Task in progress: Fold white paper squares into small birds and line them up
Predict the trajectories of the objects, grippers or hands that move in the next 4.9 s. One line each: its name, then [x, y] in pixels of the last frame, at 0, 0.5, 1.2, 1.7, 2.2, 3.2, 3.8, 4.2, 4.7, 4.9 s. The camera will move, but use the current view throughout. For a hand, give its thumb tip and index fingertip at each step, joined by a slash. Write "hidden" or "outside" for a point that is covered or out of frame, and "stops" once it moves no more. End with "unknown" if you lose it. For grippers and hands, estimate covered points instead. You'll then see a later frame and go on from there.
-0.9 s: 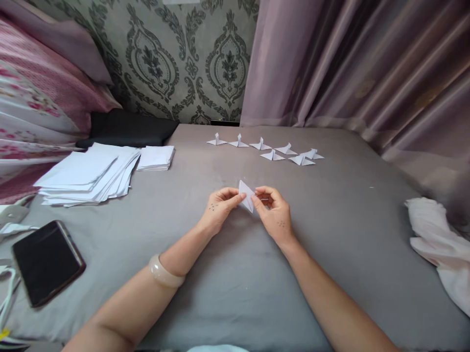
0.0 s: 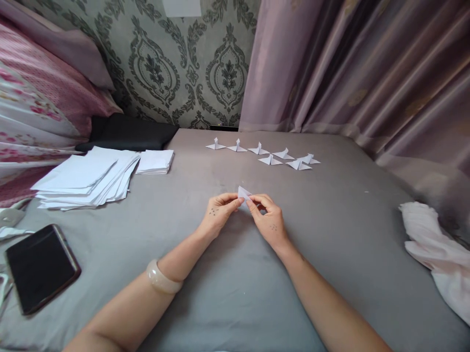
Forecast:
white folded paper bird: [244, 194] [250, 201] [251, 202] [251, 201] [247, 204] [245, 205] [242, 208] [244, 216] [245, 213] [241, 208]
left hand: [246, 200]/[245, 198] [246, 199]/[248, 200] [247, 201]/[249, 200] [247, 200]/[249, 200] [248, 203]/[246, 203] [249, 205]/[247, 203] [249, 205]/[246, 208] [254, 213]/[248, 214] [250, 207]/[248, 210] [245, 202]/[245, 206]

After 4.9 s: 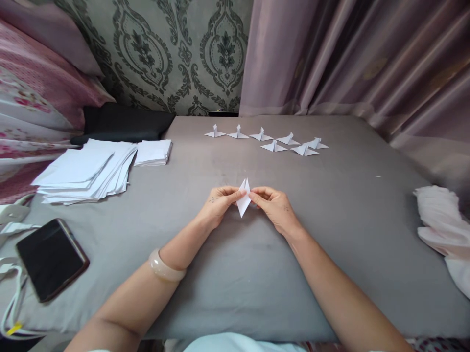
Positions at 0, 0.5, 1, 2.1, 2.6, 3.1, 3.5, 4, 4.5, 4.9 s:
left hand: [247, 192]/[248, 196] [242, 197]/[245, 190] [240, 205]/[245, 201] [241, 197]/[239, 201] [240, 197]/[239, 198] [228, 198]/[242, 202] [238, 210]/[240, 213] [236, 208]/[240, 209] [244, 197]/[237, 200] [244, 197]/[241, 196]
right hand: [249, 194]/[250, 193] [253, 198]/[248, 197] [256, 206]/[248, 201] [253, 197]/[253, 202] [252, 197]/[252, 201] [253, 201]/[245, 202] [250, 208]/[244, 203] [255, 207]/[246, 203] [253, 209]/[247, 204] [264, 198]/[254, 194]

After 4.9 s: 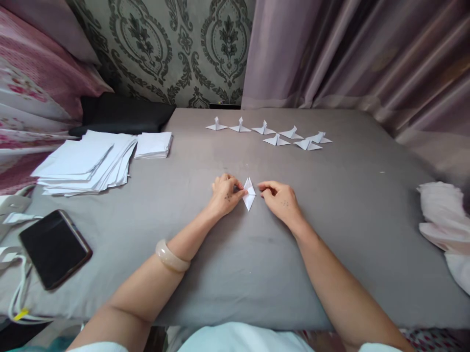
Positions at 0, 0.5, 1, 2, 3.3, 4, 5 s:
white folded paper bird: [249, 194] [251, 189] [255, 181] [252, 185] [248, 187] stops
left hand: [246, 191]/[243, 190] [252, 187]/[242, 182] [257, 188]/[252, 183] [244, 186]/[249, 186] [244, 189]/[242, 193] stops
right hand: [266, 192]/[256, 188] [253, 189]/[252, 185] [256, 185]/[256, 181] [261, 186]/[252, 186] [254, 191]/[255, 197] [254, 194]/[253, 195] [252, 191]/[254, 196]

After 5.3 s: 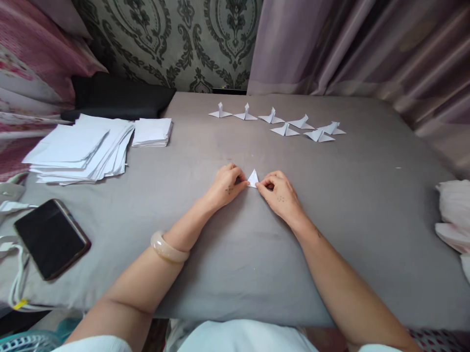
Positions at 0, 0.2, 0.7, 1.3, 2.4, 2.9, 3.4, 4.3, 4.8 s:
left hand: [247, 183]/[244, 184] [248, 181]/[251, 184] [244, 198]/[252, 195] [232, 180]/[240, 177] [232, 180]/[242, 176] [228, 175]/[238, 169] [247, 186]/[250, 180] [251, 185]/[251, 186] [250, 182]/[244, 186]
right hand: [258, 184]/[260, 189] [259, 184]/[259, 186] [263, 194]/[252, 185] [273, 183]/[266, 179] [253, 190]/[252, 175] [256, 187]/[246, 186] [261, 200]/[248, 195] [261, 187]/[256, 182] [257, 182]/[257, 184]

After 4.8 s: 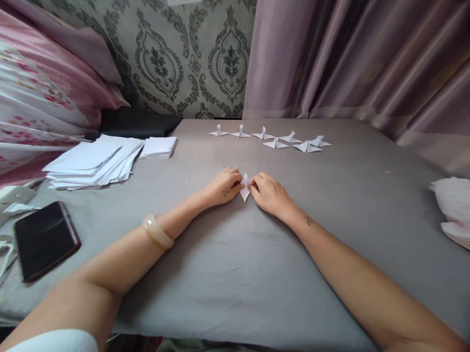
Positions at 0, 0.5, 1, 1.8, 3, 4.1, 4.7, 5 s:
left hand: [243, 185]/[238, 190] [245, 185]/[240, 190] [238, 188]/[243, 183] [250, 181]/[247, 182] stops
right hand: [251, 185]/[251, 188] [252, 186]/[251, 189] [267, 181]/[260, 175] [256, 182]/[252, 180] [252, 185]/[249, 184] [246, 182]/[250, 183] [246, 182]/[255, 182] [248, 183]/[255, 186]

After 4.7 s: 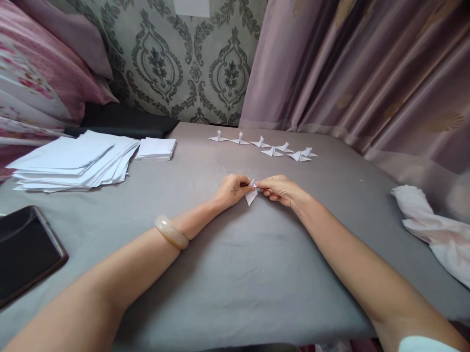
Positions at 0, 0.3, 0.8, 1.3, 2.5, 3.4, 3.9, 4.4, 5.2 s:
left hand: [254, 188]/[253, 189] [255, 188]/[253, 190] [255, 187]/[252, 189] [255, 186]/[253, 189] [249, 179]/[246, 182] [242, 190]/[243, 195] [250, 190]/[250, 183] [248, 186]/[247, 185] [246, 185]/[248, 185]
right hand: [253, 186]/[261, 187] [255, 187]/[262, 190] [256, 186]/[264, 187] [258, 186]/[263, 188] [260, 181]/[258, 173] [267, 184]/[261, 175] [253, 190]/[251, 191] [258, 188]/[255, 184] [256, 189]/[251, 186]

